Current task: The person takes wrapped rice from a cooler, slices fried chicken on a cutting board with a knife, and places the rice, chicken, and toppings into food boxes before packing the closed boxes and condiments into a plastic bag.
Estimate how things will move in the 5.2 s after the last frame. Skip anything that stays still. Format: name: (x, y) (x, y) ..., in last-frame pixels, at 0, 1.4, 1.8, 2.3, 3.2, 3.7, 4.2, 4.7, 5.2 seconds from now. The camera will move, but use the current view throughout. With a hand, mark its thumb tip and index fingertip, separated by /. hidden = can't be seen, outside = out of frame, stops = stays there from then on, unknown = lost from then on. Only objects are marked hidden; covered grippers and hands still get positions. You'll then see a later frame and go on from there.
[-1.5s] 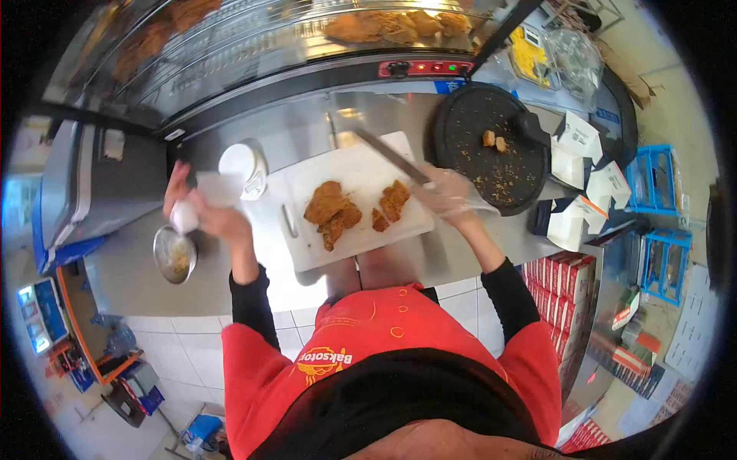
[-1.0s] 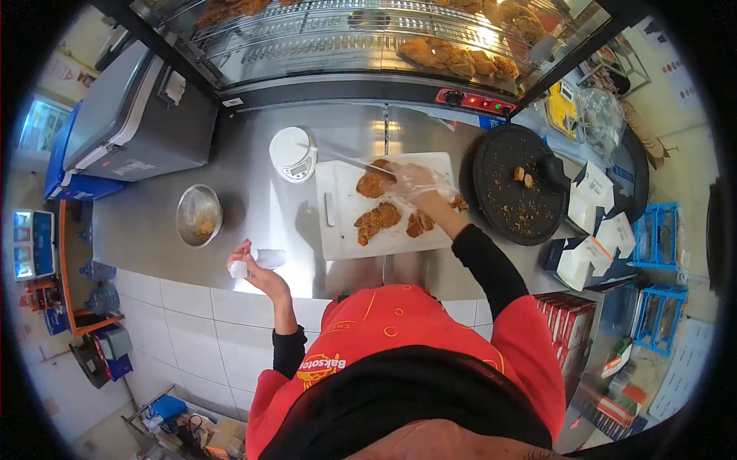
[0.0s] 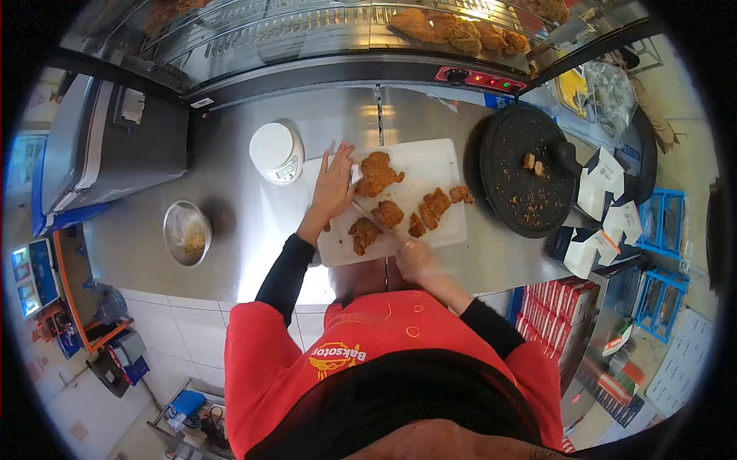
white-handled kitchen knife: (380, 224) (363, 240) (365, 239) (396, 221) (384, 210) (385, 175) (386, 176) (374, 181) (376, 183)
white paper order slip: (354, 174) (328, 192) (329, 190) (356, 172) (333, 164) (338, 133) (335, 147) (318, 164) (312, 175)
left hand: (359, 178)/(355, 163) (332, 192)/(330, 181) (335, 193)/(331, 177) (361, 172)/(354, 158) (343, 156)/(336, 144) (343, 136)/(336, 123) (335, 149)/(324, 136) (323, 162)/(306, 150) (316, 173)/(298, 160)
right hand: (404, 252)/(400, 234) (386, 261)/(383, 244) (385, 260)/(383, 245) (420, 245)/(418, 234) (419, 234)/(418, 226) (420, 196)/(415, 184) (424, 179)/(415, 169) (417, 178)/(406, 173) (409, 184)/(405, 175)

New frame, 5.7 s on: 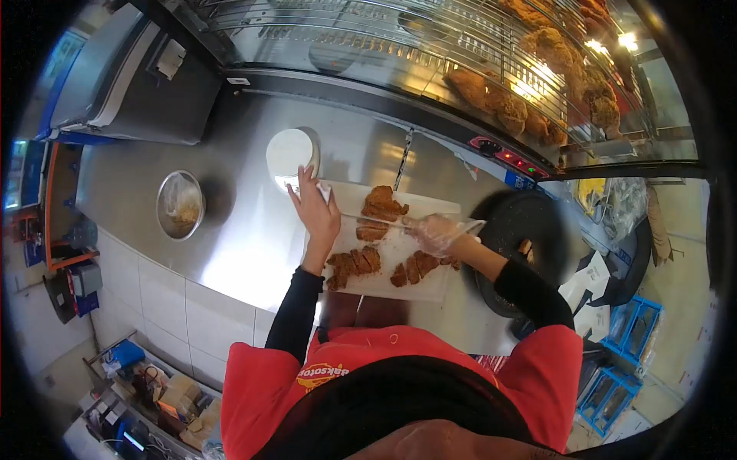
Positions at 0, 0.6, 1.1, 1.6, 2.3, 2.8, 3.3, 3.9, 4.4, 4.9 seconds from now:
white-handled kitchen knife: (385, 222) (394, 207) (398, 194) (427, 207) (403, 211) (404, 208) (505, 231) (511, 257) stops
white paper order slip: (319, 190) (357, 159) (345, 153) (349, 200) (386, 168) (384, 170) (305, 241) (311, 322) (321, 325) (361, 330)
fried chicken fillet: (417, 267) (417, 267) (417, 267) (417, 267) (417, 267) (417, 267) (417, 267) (417, 273) (411, 263) (546, 352)
left hand: (328, 190)/(319, 180) (361, 159)/(356, 143) (355, 155)/(347, 141) (351, 193)/(351, 178) (386, 173)/(384, 158) (385, 172)/(383, 158) (309, 228)/(302, 217) (307, 313)/(303, 307) (323, 316)/(323, 310) (367, 326)/(367, 320)
right hand: (408, 233)/(402, 224) (423, 223)/(423, 217) (420, 223)/(418, 208) (451, 253)/(457, 246) (424, 232)/(430, 226) (417, 231)/(424, 226) (510, 282)/(518, 272) (403, 288)/(432, 258) (390, 277)/(396, 262) (543, 344)/(551, 344)

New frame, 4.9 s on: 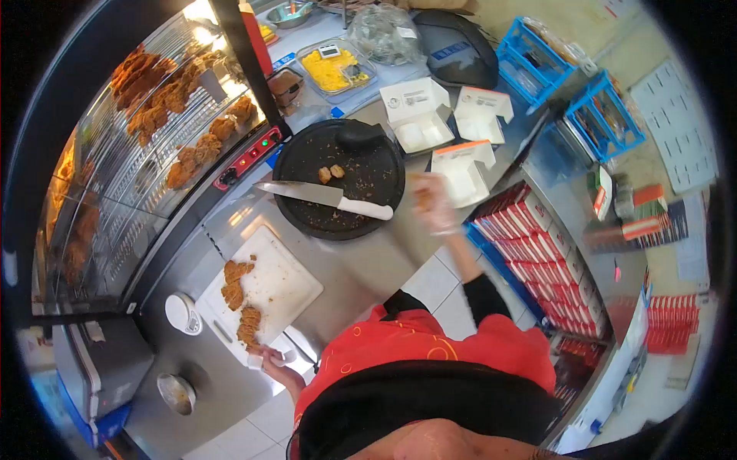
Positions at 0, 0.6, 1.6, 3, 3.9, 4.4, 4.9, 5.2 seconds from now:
white paper order slip: (265, 358) (317, 361) (267, 372) (294, 320) (247, 324) (366, 173) (410, 113) (396, 112)
fried chicken fillet: (424, 199) (457, 174) stops
fried chicken fillet: (249, 327) (249, 327) (276, 221) (433, 133) stops
fried chicken fillet: (235, 283) (235, 283) (235, 283) (230, 289) (252, 226) (500, 107) (485, 127) (485, 127)
left hand: (262, 352)/(262, 349) (306, 356)/(323, 349) (252, 367)/(266, 355) (293, 327)/(270, 329) (251, 348)/(242, 323) (357, 179)/(355, 169) (407, 116)/(404, 111) (396, 115)/(391, 112)
right hand: (415, 198)/(414, 190) (346, 249)/(336, 239) (254, 233)/(253, 227) (231, 295)/(217, 275) (229, 217)/(230, 206) (490, 103)/(495, 99) (497, 76)/(492, 70) (398, 30)/(395, 29)

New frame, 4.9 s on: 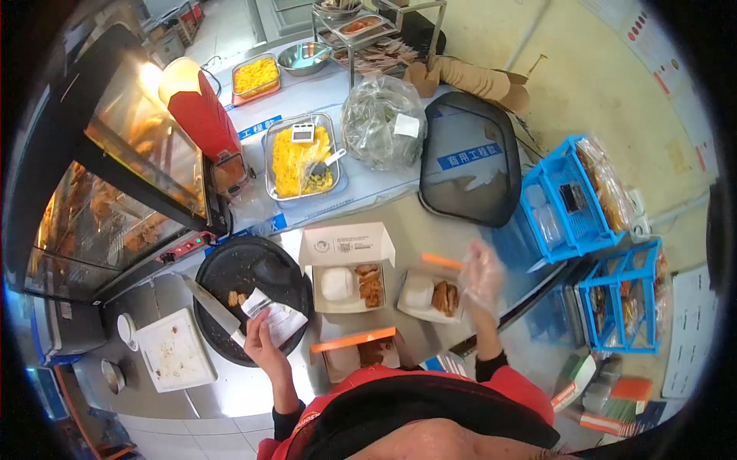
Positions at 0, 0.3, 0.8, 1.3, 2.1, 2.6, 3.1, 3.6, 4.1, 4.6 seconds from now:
white paper order slip: (274, 316) (265, 305) (256, 324) (255, 327) hidden hidden hidden hidden hidden hidden
small green topping packet: hidden hidden hidden hidden (371, 239) (383, 282) (369, 277) (344, 273) (348, 267) (341, 273)
small green topping packet: hidden hidden hidden hidden (389, 212) (404, 261) (429, 289) (444, 285) (437, 277) (437, 277)
small green topping packet: hidden hidden hidden hidden (393, 226) (408, 278) (430, 305) (449, 304) (441, 313) (353, 344)
left hand: (265, 322)/(269, 311) (256, 314)/(259, 303) (250, 334)/(250, 323) (251, 334)/(251, 324) (353, 251)/(349, 239) (373, 294)/(377, 273) (351, 287)/(349, 279) (336, 277)/(337, 270) (339, 268)/(338, 269) (305, 358)/(309, 354)
right hand: (469, 260)/(471, 244) (389, 126)/(389, 122) (383, 107)/(386, 107) (412, 86)/(412, 83) (392, 191)/(382, 190) (414, 245)/(404, 240) (445, 275)/(436, 267) (454, 282)/(452, 279) (452, 295)/(449, 287) (358, 325)/(357, 321)

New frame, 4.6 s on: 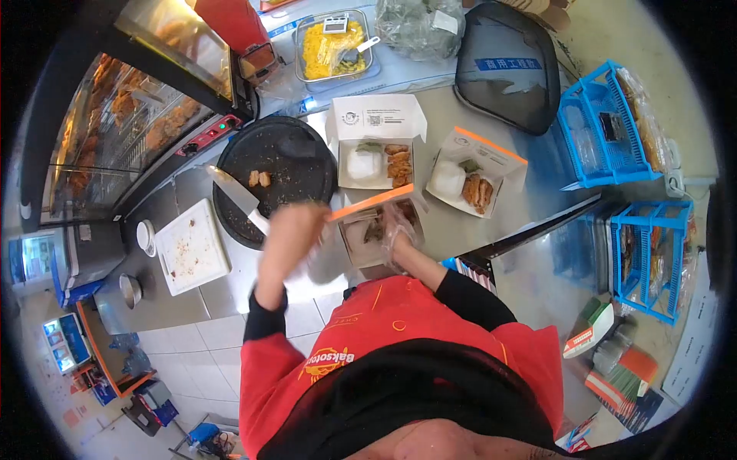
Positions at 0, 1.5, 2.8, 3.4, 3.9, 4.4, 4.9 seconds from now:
white paper order slip: hidden (319, 111) (324, 95) (319, 117) (322, 151) (314, 158) (316, 113)
small serving scoop: (357, 51) (347, 65) (331, 69) (349, 46) (416, 144) (413, 140) (358, 53)
left hand: (320, 221)/(326, 217) (309, 93)/(315, 88) (311, 84)/(305, 88) (337, 96)/(335, 83) (326, 120)/(325, 120) (323, 123)/(322, 126) (324, 84)/(320, 77)
right hand: (382, 207)/(382, 206) (359, 63)/(360, 60) (326, 72)/(338, 61) (340, 40)/(352, 46) (403, 153)/(415, 153) (398, 179)/(402, 175) (361, 56)/(362, 43)

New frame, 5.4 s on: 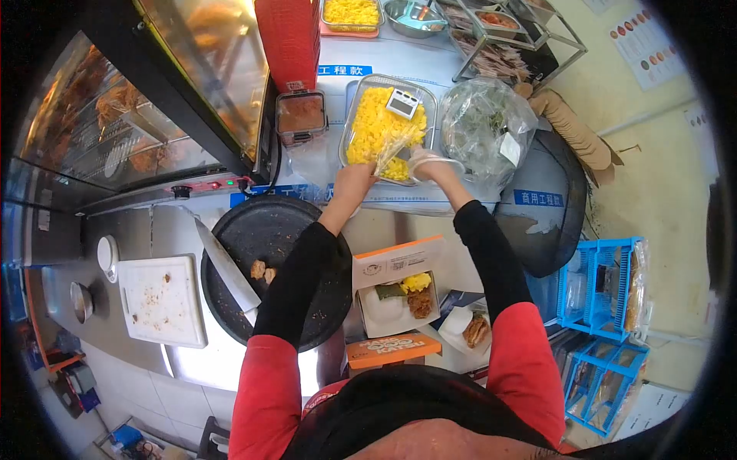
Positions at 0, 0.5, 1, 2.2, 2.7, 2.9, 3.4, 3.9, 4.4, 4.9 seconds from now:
white paper order slip: (339, 242) (318, 263) (291, 290) (353, 254) (346, 196) (348, 195) (350, 195) (332, 195) (245, 301) (289, 327)
small serving scoop: (404, 154) (400, 165) (478, 271) (433, 172) (371, 150) (360, 157) (386, 169) (407, 155) (520, 321) (510, 333)
left hand: (377, 179)/(370, 173) (377, 178)/(369, 171) (302, 257)/(302, 238) (366, 215)/(358, 187) (349, 163)/(336, 149) (350, 165)/(335, 149) (349, 165)/(336, 150) (340, 158)/(319, 140) (234, 287)/(229, 261) (284, 314)/(274, 277)
right hand: (414, 164)/(417, 164) (403, 178)/(409, 160) (467, 281)/(469, 276) (438, 187)/(447, 169) (373, 167)/(377, 147) (358, 165)/(358, 142) (393, 175)/(393, 164) (403, 164)/(418, 149) (516, 322)/(507, 332) (493, 337)/(520, 335)

